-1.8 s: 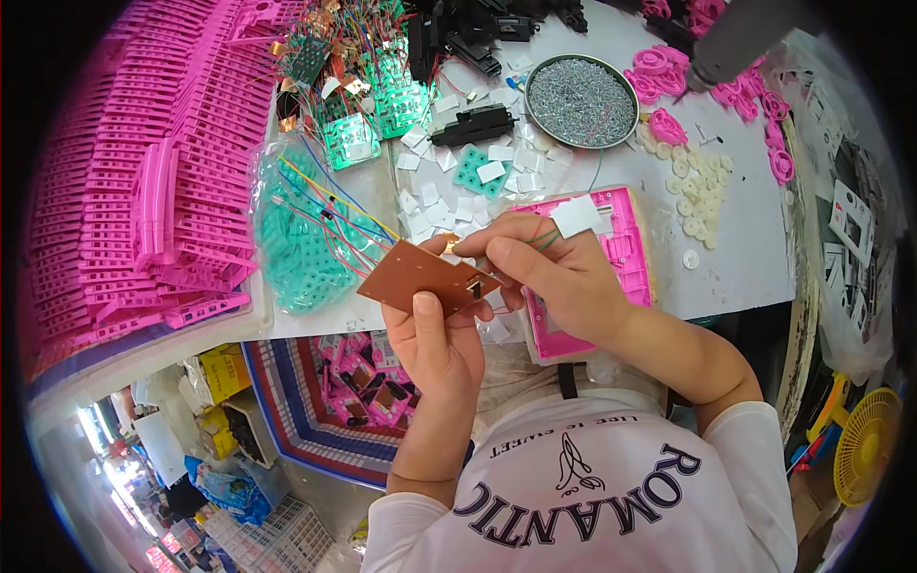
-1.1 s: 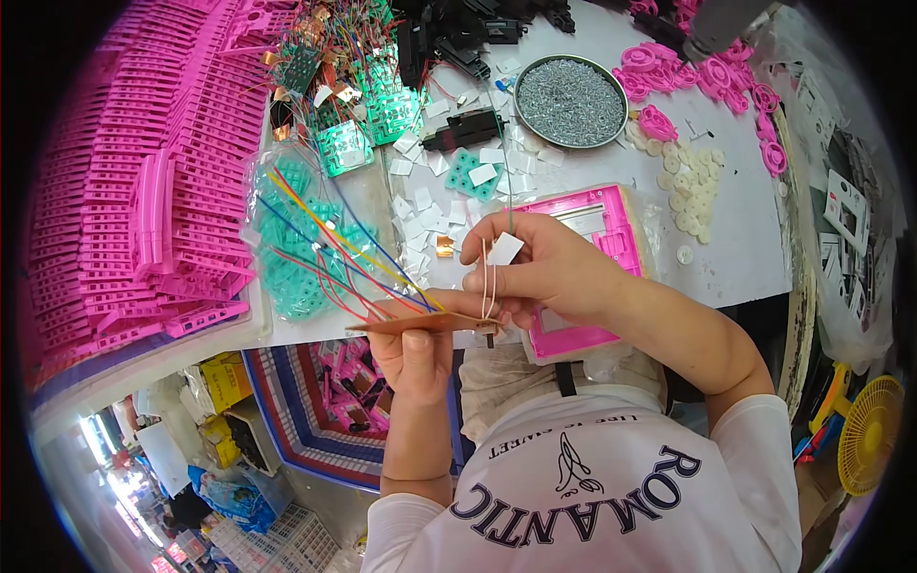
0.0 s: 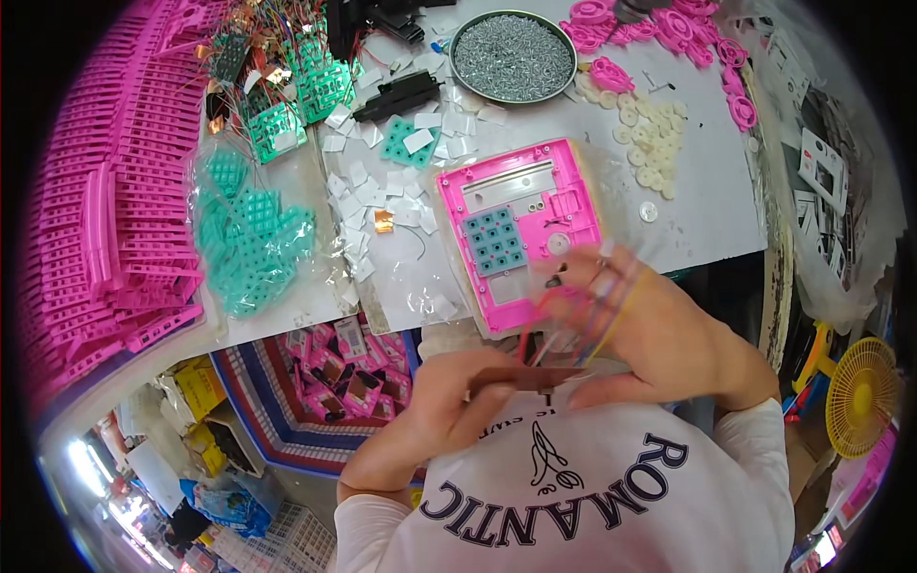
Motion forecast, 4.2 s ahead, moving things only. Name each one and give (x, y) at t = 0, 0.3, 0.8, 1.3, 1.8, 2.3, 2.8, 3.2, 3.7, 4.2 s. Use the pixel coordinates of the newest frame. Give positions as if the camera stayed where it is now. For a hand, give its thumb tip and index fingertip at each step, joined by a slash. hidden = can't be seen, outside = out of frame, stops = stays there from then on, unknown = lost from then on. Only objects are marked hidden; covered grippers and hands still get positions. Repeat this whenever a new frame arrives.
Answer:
brown circuit board with wires: (527, 377) (523, 267) (504, 249) (504, 245) (498, 231) (494, 240) (496, 230) stops
gray electric screwdriver: (635, 7) (635, 7) (635, 7) (635, 7) (635, 7) (635, 7) (692, 56) (755, 137) (773, 102) (772, 89)
white square backing paper: (503, 329) (514, 349) (532, 312) stops
left hand: (502, 379)/(517, 360) (510, 356)/(532, 314) (482, 365)/(481, 319) (483, 309)/(475, 267) (502, 335)/(499, 272) (503, 78)/(491, 74) (521, 91)/(500, 90) (531, 218)/(533, 211) (525, 142)/(516, 128) (455, 94)/(444, 88)
right hand: (560, 367)/(542, 317) (531, 245)/(504, 223) (486, 221)/(476, 209) (493, 220)/(479, 196) (535, 333)/(515, 259) (525, 330)/(516, 261) unknown

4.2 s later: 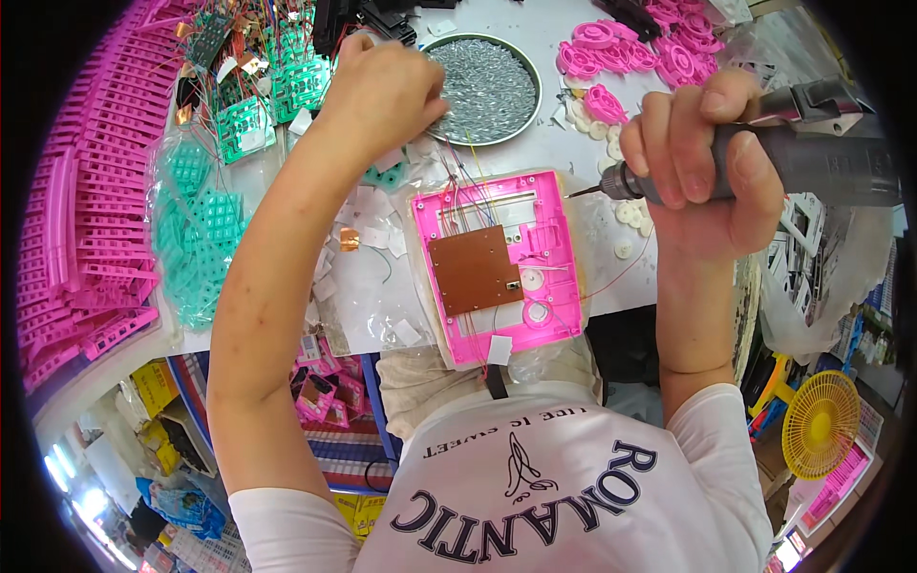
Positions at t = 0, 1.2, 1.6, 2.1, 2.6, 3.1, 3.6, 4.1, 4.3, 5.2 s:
gray electric screwdriver: (788, 165) (692, 253) (725, 309) (692, 286) (675, 377) (688, 365) (654, 355) (629, 223) (618, 234) (566, 122)
left hand: (437, 105)/(426, 98) (479, 308)/(478, 304) (486, 288)/(482, 282) (436, 82)/(429, 81) (435, 69)/(422, 84) (467, 313)/(464, 309) (460, 308)/(442, 300) (449, 356)/(431, 359) (442, 352)/(426, 351) (449, 293)/(428, 271)
right hand: (757, 164)/(716, 104) (486, 289)/(510, 243) (593, 418)/(544, 286) (525, 385)/(516, 289) (466, 403)/(482, 361) (540, 481)/(519, 368) (462, 435)/(459, 323) (391, 307)/(416, 255) (392, 318)/(407, 253) (381, 235)/(388, 206)

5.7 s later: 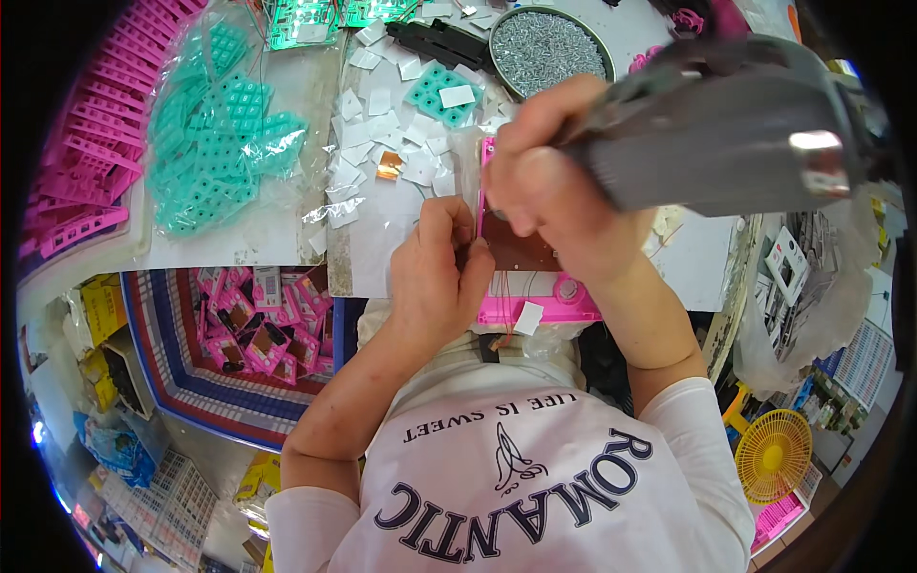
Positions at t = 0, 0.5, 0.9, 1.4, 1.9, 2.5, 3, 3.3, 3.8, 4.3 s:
gray electric screwdriver: (709, 136) (733, 182) (718, 166) (687, 165) (678, 199) (718, 174) (737, 176) (685, 147) (724, 176) (701, 178)
left hand: (480, 245)/(464, 220) (482, 249)/(469, 224) (480, 247)/(465, 221) (482, 244)/(466, 220) (483, 244)/(468, 220) (482, 242)/(467, 218) (478, 240)/(464, 215) (479, 240)/(463, 213) (478, 236)/(460, 212) (483, 218)/(461, 201)
right hand: (505, 160)/(513, 129) (570, 159)/(573, 122) (541, 174)/(535, 130) (495, 182)/(502, 151) (476, 211)/(494, 163) (549, 185)/(545, 145) (559, 178)/(557, 140) (504, 161)/(509, 132) (544, 183)/(541, 140) (511, 187)/(517, 149)

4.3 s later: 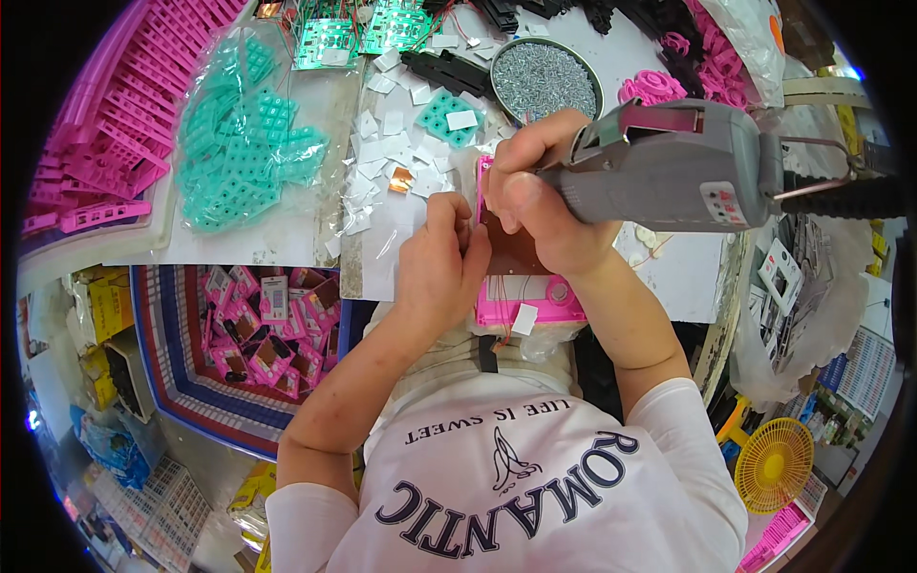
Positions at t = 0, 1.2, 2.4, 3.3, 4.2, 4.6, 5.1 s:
gray electric screwdriver: (659, 172) (770, 261) (641, 169) hidden hidden (748, 144) (748, 144)
left hand: (482, 231)/(462, 214) (512, 255)/(511, 243) (506, 298)/(498, 269) (461, 345)/(462, 347) (491, 281)/(490, 273) (487, 279)/(490, 269) (499, 289)/(497, 282)
right hand: (499, 187)/(505, 158) (709, 274)/(667, 205) (485, 196)/(502, 179) (543, 317)/(526, 304) (522, 280)/(531, 272) (524, 278)/(536, 271) (529, 278)/(530, 262)

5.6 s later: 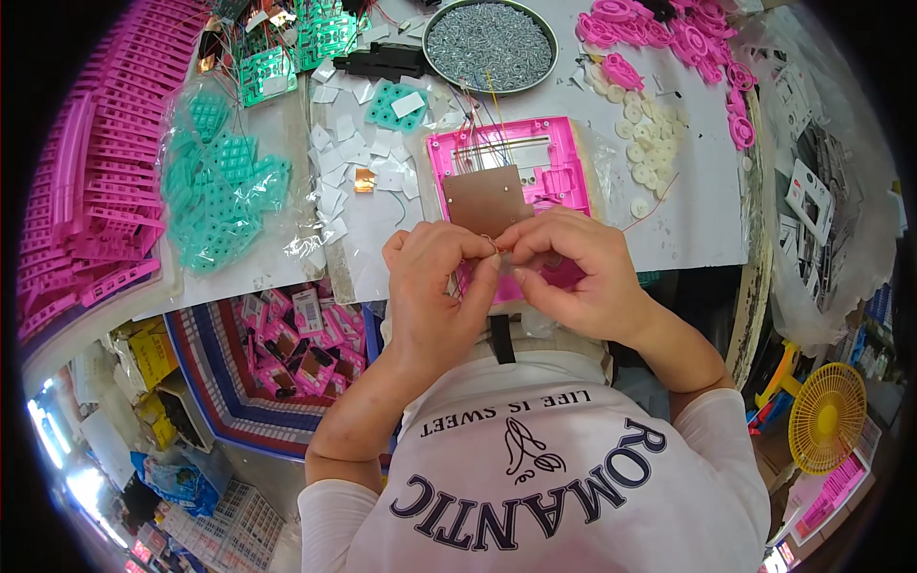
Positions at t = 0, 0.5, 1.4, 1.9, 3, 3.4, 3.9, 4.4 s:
white square backing paper: (504, 262) (482, 250) (502, 259) (490, 266) hidden hidden hidden (457, 218)
left hand: (490, 262)/(488, 260) (477, 257)/(477, 249) (482, 266)/(483, 250) (482, 265)/(488, 251) (482, 275)/(484, 269) (484, 273)/(489, 264) (485, 268)/(490, 262) (437, 229)/(435, 206)
right hand: (522, 273)/(514, 251) (512, 273)/(506, 257) (520, 280)/(517, 271) (527, 287)/(515, 274) (528, 284)/(521, 276) (528, 291)/(520, 280) (523, 301)/(505, 283) (518, 314)/(490, 278)

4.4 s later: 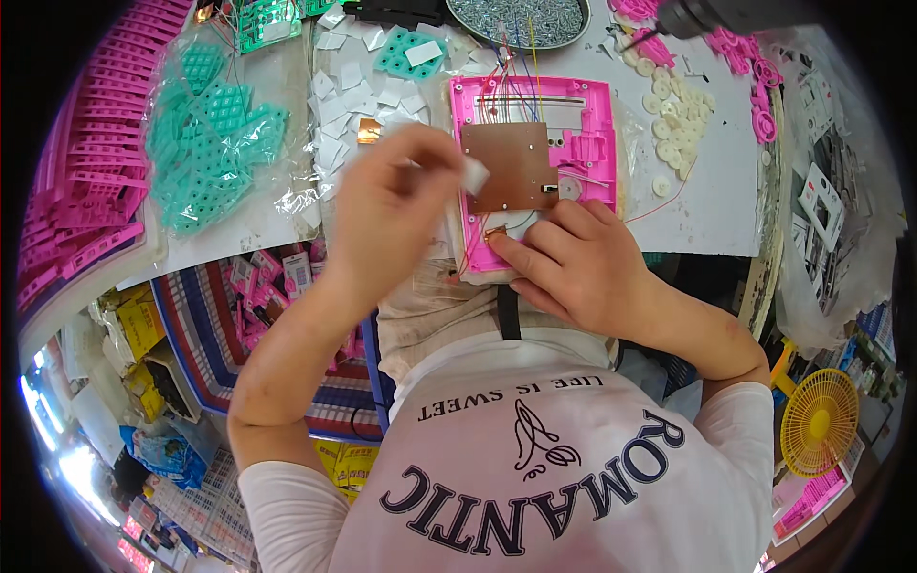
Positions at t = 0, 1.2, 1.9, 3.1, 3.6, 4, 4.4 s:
left hand: (449, 187)/(449, 161) (458, 226)/(461, 221) (472, 273)/(488, 244) (530, 273)/(544, 261) (555, 307)/(580, 267) (551, 305)/(575, 266) (492, 149)/(488, 126)
right hand: (529, 286)/(502, 244) (534, 291)/(496, 228) (559, 237)/(561, 214) (608, 282)/(611, 276) (595, 268)/(594, 246) (617, 286)/(600, 253) (516, 101)/(537, 96)

